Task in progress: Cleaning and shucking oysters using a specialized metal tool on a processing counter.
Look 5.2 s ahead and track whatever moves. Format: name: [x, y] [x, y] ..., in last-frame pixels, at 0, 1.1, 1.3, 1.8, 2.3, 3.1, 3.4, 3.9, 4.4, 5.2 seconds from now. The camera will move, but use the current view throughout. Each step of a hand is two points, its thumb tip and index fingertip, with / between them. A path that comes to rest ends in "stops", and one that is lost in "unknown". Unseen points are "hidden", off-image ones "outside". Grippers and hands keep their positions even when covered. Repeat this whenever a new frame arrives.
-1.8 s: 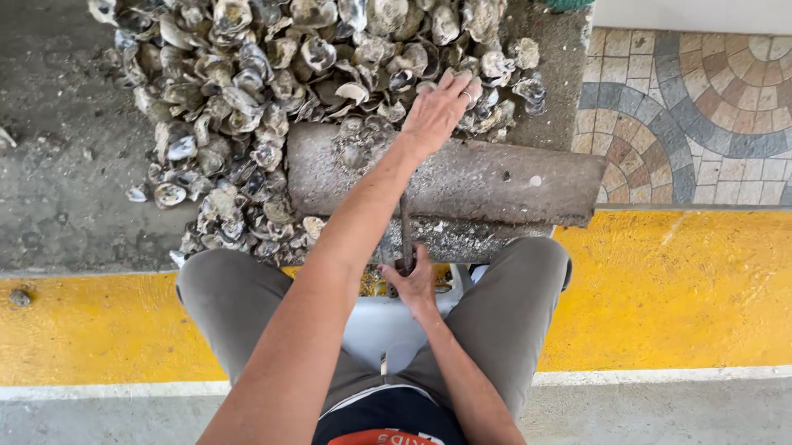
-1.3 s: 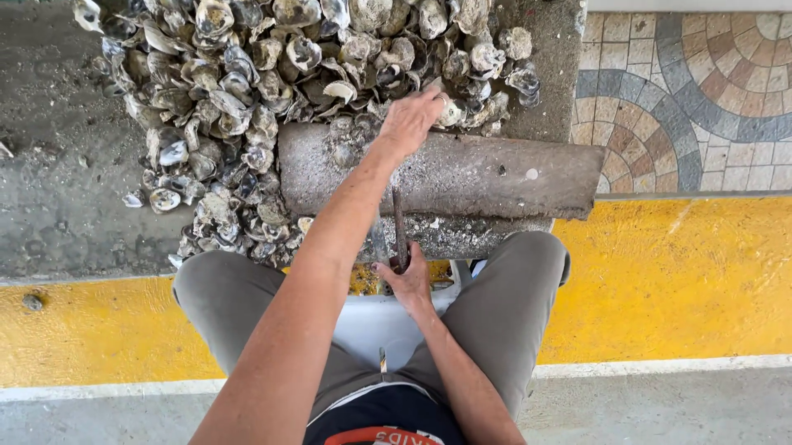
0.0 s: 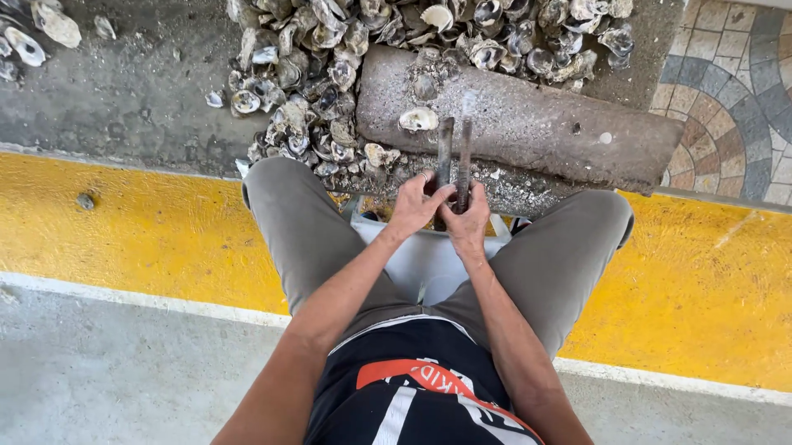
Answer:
cream oyster shell: [418, 120] [418, 120] [418, 120] [418, 120] [418, 120] [418, 120] [413, 115] [424, 127] [428, 100] [306, 50]
gray metal pick tool: [443, 167] [378, 139] [382, 140] [384, 146] [386, 145] [451, 177] [469, 204] [466, 197] [468, 189] [467, 186]
rusty metal rod: [464, 161] [452, 161] [442, 153] [424, 137] [426, 138] [468, 124] [485, 155] [485, 151] [491, 145] [491, 139]
left hand: [452, 188]/[437, 181] [370, 155]/[367, 152] [375, 159]/[370, 148] [378, 163]/[370, 145] [377, 163]/[371, 146] [427, 182]/[426, 162] [392, 108]/[394, 91] [423, 131]/[411, 114] [416, 96]/[414, 100] [275, 53]/[274, 60]
right hand: [439, 196]/[459, 187] [448, 195]/[447, 189] [449, 190]/[451, 174] [438, 182]/[444, 153] [441, 178]/[443, 144] [447, 171]/[461, 158] [463, 195]/[477, 183] [462, 187]/[474, 176] [469, 176]/[476, 174] [467, 171]/[476, 168]

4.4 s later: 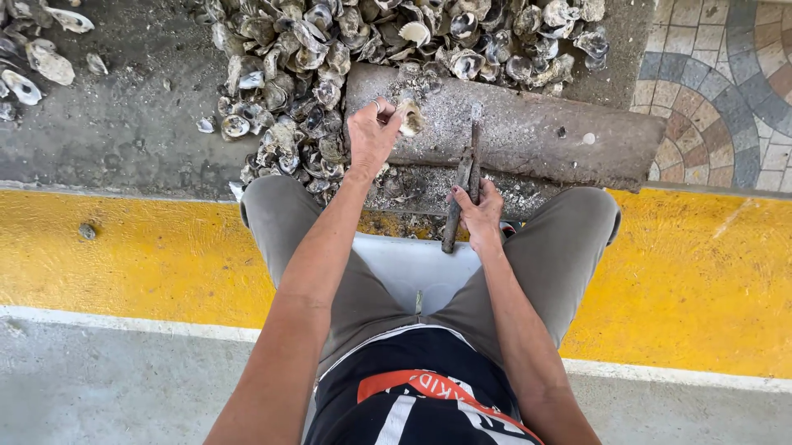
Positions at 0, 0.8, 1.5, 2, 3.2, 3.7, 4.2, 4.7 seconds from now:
cream oyster shell: [410, 117] [289, 75] hidden hidden hidden hidden hidden hidden
oyster shell with dark center: [465, 64] [465, 64] [473, 47] [420, 90] [415, 116] stops
gray metal pick tool: [457, 200] [455, 198] [455, 190] [450, 189] [452, 189] [451, 191] [396, 150] [365, 139]
rusty metal rod: [475, 156] [475, 150] [477, 146] [474, 139] [474, 143] stops
left hand: [398, 114]/[397, 117] [260, 82]/[260, 89] [452, 58]/[478, 22] [402, 94]/[403, 79] [403, 125]/[399, 117] [443, 193]/[444, 181] [386, 162]/[388, 153] [372, 135]/[367, 125]

